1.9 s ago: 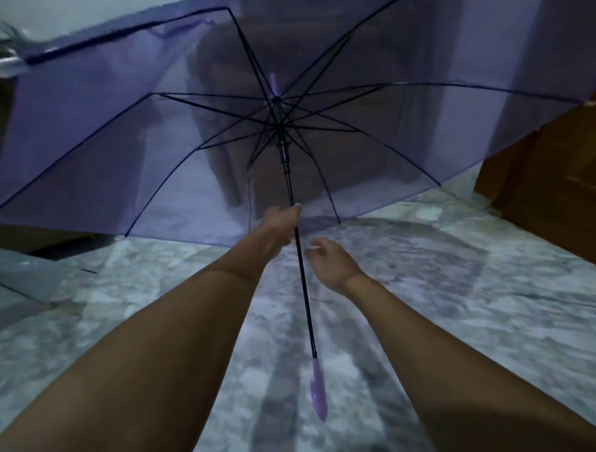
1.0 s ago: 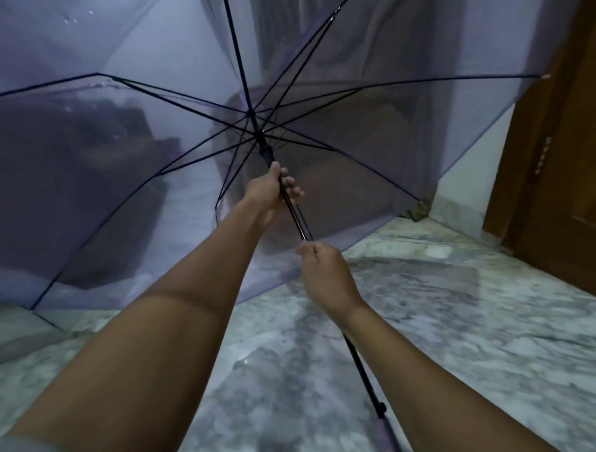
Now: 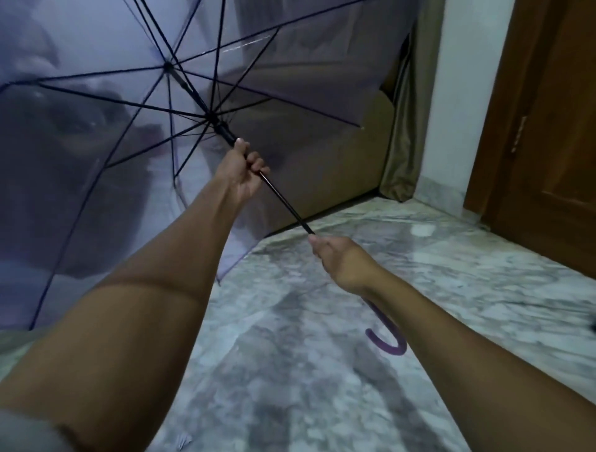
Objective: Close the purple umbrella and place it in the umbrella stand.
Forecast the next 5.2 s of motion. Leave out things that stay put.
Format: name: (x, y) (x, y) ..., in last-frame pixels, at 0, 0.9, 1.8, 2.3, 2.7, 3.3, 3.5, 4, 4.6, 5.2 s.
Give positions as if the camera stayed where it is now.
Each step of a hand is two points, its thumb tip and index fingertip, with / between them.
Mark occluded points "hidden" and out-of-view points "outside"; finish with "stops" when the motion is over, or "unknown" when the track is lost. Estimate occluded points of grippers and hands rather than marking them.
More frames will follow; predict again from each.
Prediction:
purple umbrella: (212, 121) (216, 122) (275, 112) (274, 121) (276, 140) (267, 141) (274, 133) (277, 126) (278, 145) (244, 146)
left hand: (242, 143)/(249, 150) (260, 150)/(261, 154) (315, 159)/(326, 171) (312, 161)/(326, 170) (318, 174)/(327, 182) (308, 181)/(318, 186) (318, 176)/(327, 182) (322, 173)/(334, 174) (245, 132)/(245, 148) (292, 134)/(283, 166)
right hand: (309, 232)/(303, 254) (312, 231)/(333, 257) (320, 178)/(317, 199) (317, 181)/(313, 201) (320, 188)/(319, 203) (318, 202)/(318, 225) (317, 191)/(317, 218) (323, 184)/(326, 211) (335, 192)/(354, 225) (323, 213)/(355, 239)

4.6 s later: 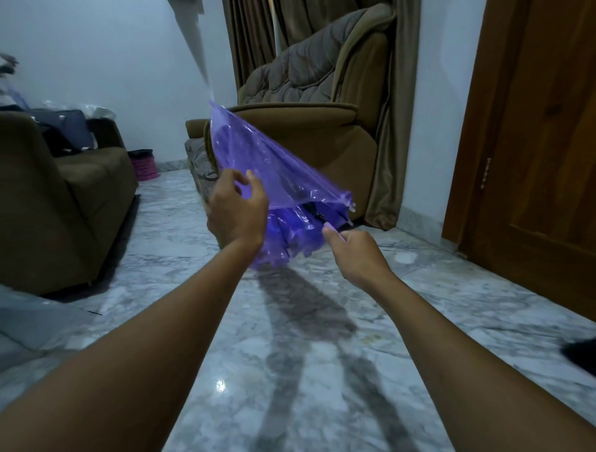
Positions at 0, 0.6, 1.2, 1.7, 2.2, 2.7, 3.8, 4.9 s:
purple umbrella: (277, 182) (245, 182) (265, 177) (271, 173) (271, 188) (308, 188) outside hidden
left hand: (248, 170)/(247, 183) (288, 172)/(278, 198) (314, 211)/(320, 211) (331, 188)/(325, 206) (316, 211)/(324, 214) (371, 210)/(337, 241) outside unknown
right hand: (326, 224)/(343, 254) (316, 243)/(344, 266) (292, 237)/(310, 199) (324, 260)/(325, 242) (306, 260)/(344, 198) (376, 220)/(372, 209) outside unknown

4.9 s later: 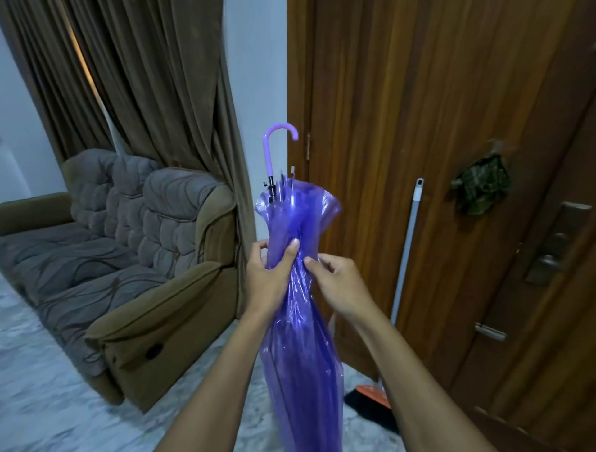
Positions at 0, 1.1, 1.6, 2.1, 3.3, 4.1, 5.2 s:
purple umbrella: (298, 312) (323, 300) (317, 299) (312, 306) (288, 330) (298, 330) (282, 343)
left hand: (296, 242)/(283, 244) (302, 230)/(290, 223) (295, 237)/(289, 230) (295, 242)/(287, 235) (296, 274)/(294, 259) (306, 263)/(283, 248) (284, 283)/(282, 270)
right hand: (306, 258)/(295, 267) (346, 232)/(345, 245) (345, 220)/(331, 240) (332, 233)/(337, 250) (317, 260)/(312, 273) (318, 256)/(316, 263) (295, 268)/(292, 272)

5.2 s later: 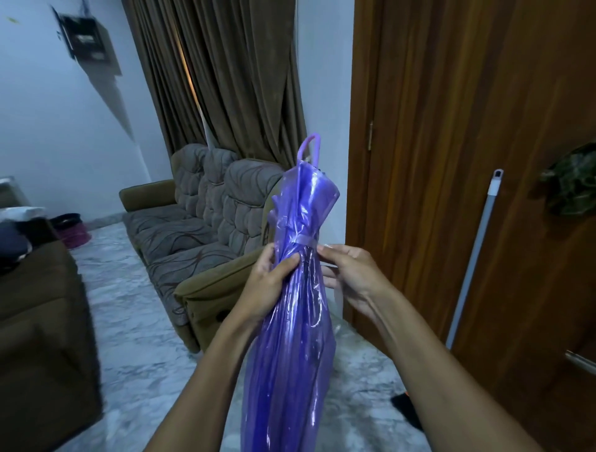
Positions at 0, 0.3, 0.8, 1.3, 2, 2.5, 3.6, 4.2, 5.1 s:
purple umbrella: (293, 312) (293, 308) (279, 311) (278, 314) (273, 311) (270, 311) (252, 315) (247, 313) (234, 319)
left hand: (300, 260)/(300, 248) (298, 254)/(310, 242) (290, 262)/(286, 241) (290, 259)/(286, 240) (276, 264)/(266, 238) (272, 261)/(276, 244) (257, 266)/(257, 244) (245, 264)/(250, 252) (254, 266)/(250, 246)
right hand: (314, 249)/(311, 252) (320, 243)/(316, 246) (305, 240)/(299, 243) (304, 247)/(301, 250) (287, 244)/(282, 244) (282, 242)/(279, 243) (271, 243)/(262, 245) (263, 247)/(260, 253) (259, 242)/(255, 245)

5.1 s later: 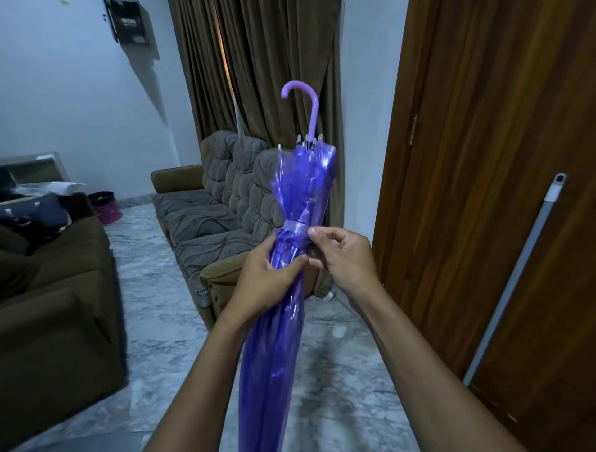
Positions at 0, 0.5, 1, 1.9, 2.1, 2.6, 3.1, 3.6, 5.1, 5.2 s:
purple umbrella: (282, 308) (282, 298) (277, 309) (269, 311) (271, 310) (277, 306) (254, 307) (254, 309) (242, 309) (243, 311)
left hand: (306, 256)/(302, 235) (297, 259)/(304, 251) (305, 265)/(295, 233) (294, 268)/(284, 231) (285, 263)/(286, 240) (284, 259)/(285, 246) (267, 263)/(257, 242) (261, 266)/(271, 258) (247, 258)/(256, 248) (246, 257)/(254, 253)
right hand: (311, 231)/(306, 234) (305, 230)/(307, 235) (295, 235)/(295, 241) (289, 246)/(289, 245) (295, 244)/(294, 243) (291, 240)/(294, 245) (276, 245)/(274, 244) (283, 249)/(280, 250) (263, 249)/(260, 243) (262, 250)/(258, 244)

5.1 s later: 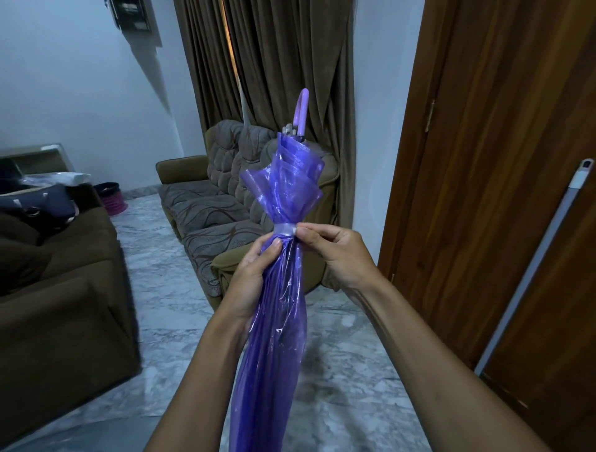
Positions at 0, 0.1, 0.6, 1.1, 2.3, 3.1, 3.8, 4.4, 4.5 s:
purple umbrella: (279, 294) (280, 295) (279, 293) (282, 295) (408, 312) hidden hidden hidden hidden
left hand: (283, 242)/(291, 233) (282, 241)/(290, 237) (285, 233)/(295, 236) (286, 240)/(302, 241) (425, 270)/(432, 270) unknown
right hand: (300, 233)/(295, 227) (297, 234)/(293, 228) (303, 238)/(297, 233) (301, 242)/(303, 240) (439, 272)/(453, 265) unknown

